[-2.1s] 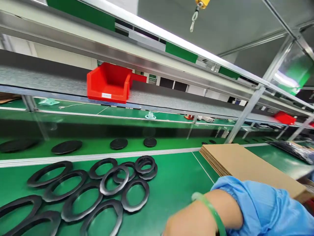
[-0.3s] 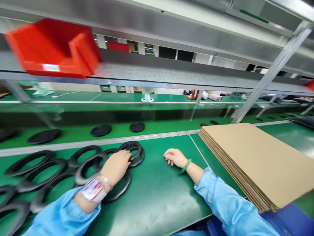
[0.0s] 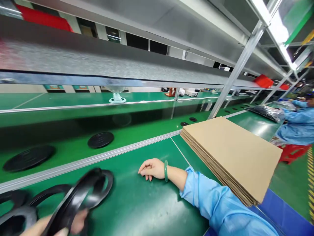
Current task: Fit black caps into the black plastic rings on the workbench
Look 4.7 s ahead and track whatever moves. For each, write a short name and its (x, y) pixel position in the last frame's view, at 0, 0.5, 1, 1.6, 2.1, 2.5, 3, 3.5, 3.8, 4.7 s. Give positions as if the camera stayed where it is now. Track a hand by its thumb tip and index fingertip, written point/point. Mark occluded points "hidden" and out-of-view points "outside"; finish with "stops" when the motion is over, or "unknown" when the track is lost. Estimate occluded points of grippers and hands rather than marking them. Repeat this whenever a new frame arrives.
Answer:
black plastic ring: (99, 186) (115, 200) (132, 216) (133, 226) (138, 225) (136, 233) (136, 233) (137, 233) outside hidden
right hand: (137, 175)/(139, 174) (141, 174)/(140, 174) (139, 156)/(137, 156) (141, 167)/(138, 168) (140, 167)/(139, 169) (139, 169)/(140, 169) (140, 170)/(141, 169) (140, 171)/(141, 169) (139, 170)/(140, 169) (166, 127)/(169, 126)

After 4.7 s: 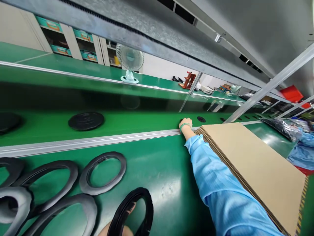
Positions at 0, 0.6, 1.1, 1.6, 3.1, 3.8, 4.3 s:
black plastic ring: hidden (134, 221) (132, 216) (133, 215) (135, 219) (134, 227) (134, 232)
round black cap: hidden (172, 122) (141, 212) (135, 216) (135, 219) (135, 229) (134, 232)
right hand: (179, 121)/(182, 120) (173, 120)/(174, 121) (146, 219)/(143, 216) (141, 223)/(137, 222) (142, 198)/(141, 192) (135, 213)/(141, 201) outside/(137, 204)

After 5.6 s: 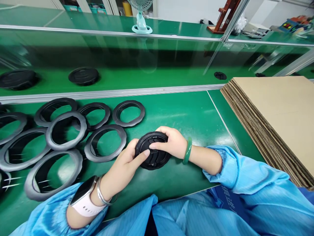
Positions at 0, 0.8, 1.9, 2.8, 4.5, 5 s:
black plastic ring: (153, 151) (155, 152) (156, 150) (155, 150) (124, 71) (124, 71)
black plastic ring: (129, 113) (129, 113) (129, 113) (129, 113) hidden (155, 136)
round black cap: (153, 151) (155, 153) (156, 150) (155, 150) (124, 70) (124, 70)
round black cap: (220, 75) (220, 75) (220, 75) (220, 75) (205, 72) (196, 77)
left hand: (149, 149)/(147, 147) (151, 142)/(147, 147) (156, 151)/(151, 144) (154, 148)/(151, 140) unknown
right hand: (148, 147)/(154, 139) (151, 148)/(151, 139) (156, 142)/(156, 138) (156, 151)/(158, 137) (203, 72)/(205, 72) (197, 75)/(200, 76)

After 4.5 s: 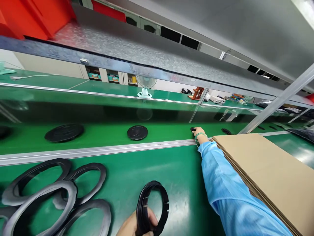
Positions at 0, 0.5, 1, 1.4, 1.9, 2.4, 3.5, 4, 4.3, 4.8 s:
black plastic ring: hidden (155, 209) (153, 201) (152, 200) (153, 200) (152, 202) (153, 197) (154, 204) (153, 206) (153, 208)
round black cap: (193, 130) (187, 133) (167, 186) (158, 205) (157, 204) (157, 203) (155, 198) (155, 205) (154, 207) (152, 210)
right hand: (191, 129)/(193, 128) (187, 131)/(189, 131) (170, 179)/(167, 176) (159, 204)/(156, 201) (159, 205)/(156, 203) (156, 206)/(155, 204) (161, 185)/(159, 178) (157, 191)/(163, 189) (154, 199)/(158, 189) (153, 208)/(156, 190)

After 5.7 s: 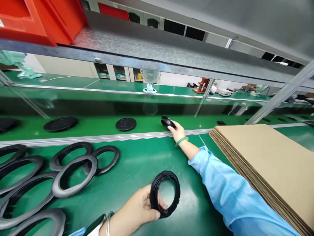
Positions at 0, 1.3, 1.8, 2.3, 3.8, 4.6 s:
black plastic ring: (168, 123) (159, 123) stops
black plastic ring: (165, 194) (164, 209) (163, 200) (164, 198) (169, 198) (169, 198)
round black cap: (168, 122) (159, 122) stops
left hand: (160, 219)/(161, 203) (155, 229)/(158, 218) (158, 219)/(156, 214) (159, 216)/(155, 213) (163, 222)/(163, 215) (164, 223)/(163, 215)
right hand: (167, 127)/(167, 124) (156, 187)/(148, 171) (160, 183)/(148, 171) (161, 183)/(149, 171) (159, 186)/(150, 172) (158, 187)/(149, 172)

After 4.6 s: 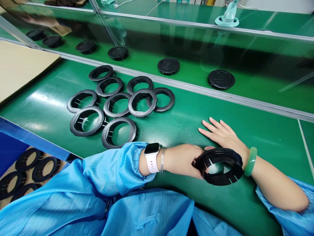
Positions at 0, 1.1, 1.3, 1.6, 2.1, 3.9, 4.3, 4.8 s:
black plastic ring: (219, 166) (220, 166) (220, 167) (219, 167) (218, 163) (212, 153) (213, 154) (216, 155)
left hand: (207, 181)/(207, 174) (207, 181)/(206, 174) (207, 181)/(205, 173) (207, 183)/(205, 174) (205, 189)/(203, 173) (200, 174)/(204, 169) (201, 176)/(205, 169) (197, 177)/(206, 171)

